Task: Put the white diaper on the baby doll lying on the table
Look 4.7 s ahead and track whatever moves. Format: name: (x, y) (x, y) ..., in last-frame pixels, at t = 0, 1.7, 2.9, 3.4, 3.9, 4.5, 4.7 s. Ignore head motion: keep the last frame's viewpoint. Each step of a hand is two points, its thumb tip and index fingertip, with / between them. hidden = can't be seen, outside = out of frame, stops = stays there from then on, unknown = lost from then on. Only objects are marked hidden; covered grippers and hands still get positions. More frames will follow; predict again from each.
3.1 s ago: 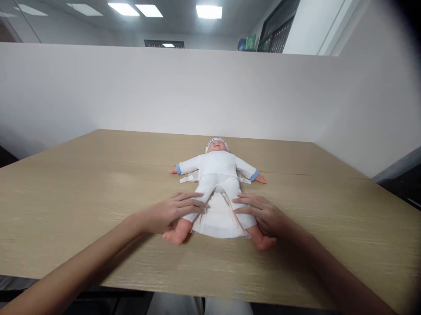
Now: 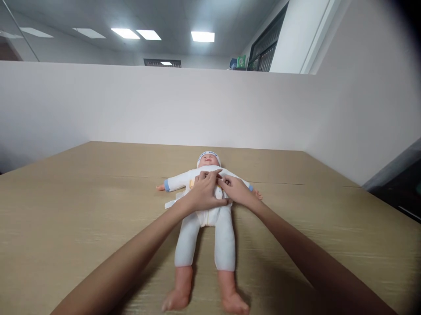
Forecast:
left hand: (230, 202)/(225, 172) (192, 175)/(185, 188) (202, 230)/(197, 227) (205, 221)/(192, 229) (202, 222)/(198, 225) (202, 222)/(198, 223) (201, 220)/(195, 216)
right hand: (217, 180)/(222, 188) (190, 190)/(191, 172) (221, 230)/(220, 230) (218, 228)/(217, 228) (217, 233)/(213, 227) (218, 228)/(220, 225) (220, 225)/(222, 216)

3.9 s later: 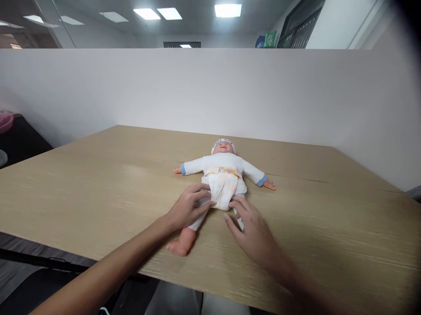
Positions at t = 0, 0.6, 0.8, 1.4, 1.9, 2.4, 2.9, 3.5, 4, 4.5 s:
left hand: (215, 203)/(211, 205) (215, 203)/(211, 203) (215, 202)/(209, 197) (215, 200)/(205, 191) (215, 197)/(207, 192) (214, 196)/(212, 198) (214, 195)/(212, 197) (214, 195)/(211, 197) (214, 195)/(211, 197) (199, 179)/(198, 182)
right hand: (229, 214)/(225, 209) (230, 210)/(231, 208) (232, 208)/(235, 200) (234, 207)/(232, 204) (231, 204)/(232, 205) (232, 202)/(232, 203) (233, 203)/(232, 203) (234, 202)/(233, 203) (234, 201)/(234, 203) (255, 196)/(253, 193)

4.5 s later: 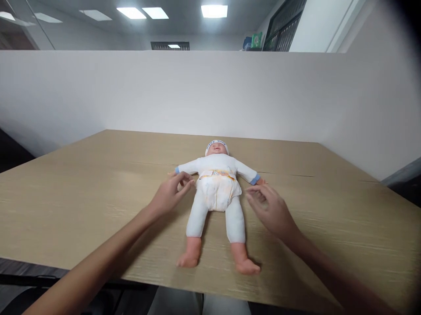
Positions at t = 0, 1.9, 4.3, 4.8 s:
baby doll in white outfit: (217, 179) outside outside outside
white diaper with orange print: (218, 191) outside hidden hidden
right hand: (249, 195)/(248, 192) outside unknown

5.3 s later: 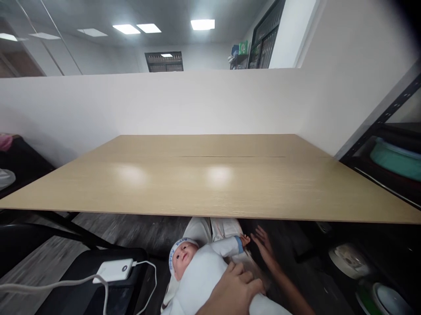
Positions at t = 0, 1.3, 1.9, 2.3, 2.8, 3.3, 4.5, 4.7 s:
baby doll in white outfit: (216, 282) (234, 276) (246, 228) (231, 192) (222, 165) (220, 156) stops
left hand: (261, 312)/(259, 291) (194, 297)/(186, 260) (213, 213)/(211, 191) (203, 184)/(199, 179) (201, 163)/(198, 159) (201, 156)/(198, 151) (187, 156)/(186, 159) (188, 156)/(186, 159)
right hand: (250, 229)/(250, 223) (259, 248)/(251, 232) (273, 210)/(269, 201) (254, 184)/(253, 180) (240, 162)/(240, 159) (238, 155)/(239, 152) (254, 158)/(255, 158) (254, 158)/(255, 158)

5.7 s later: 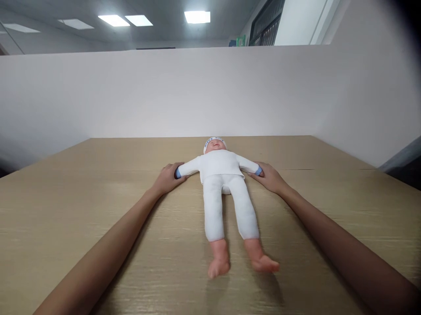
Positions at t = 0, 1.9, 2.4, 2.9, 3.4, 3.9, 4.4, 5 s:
left hand: (187, 176)/(184, 164) outside unknown
right hand: (249, 173)/(248, 167) outside unknown

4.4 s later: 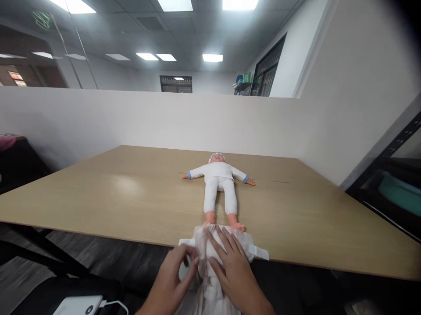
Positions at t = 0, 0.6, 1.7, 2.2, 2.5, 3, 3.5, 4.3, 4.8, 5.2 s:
baby doll in white outfit: (218, 176) (220, 175) (213, 168) (208, 166) (211, 166) (216, 171) stops
white diaper with orange print: (212, 271) (214, 258) (216, 207) (213, 199) (216, 200) (216, 200) (216, 200) (219, 186) (218, 180) (218, 186)
left hand: (198, 261)/(197, 262) (211, 216)/(234, 211) (224, 170)/(229, 163) (221, 173)/(229, 165) (222, 182)/(230, 174) (193, 204)/(207, 196) (198, 200)/(208, 200) (211, 180)/(211, 183) (216, 165)/(215, 168) (211, 170)/(211, 175)
right hand: (213, 257)/(208, 232) (213, 258)/(209, 232) (211, 187)/(209, 182) (221, 184)/(219, 183) unknown

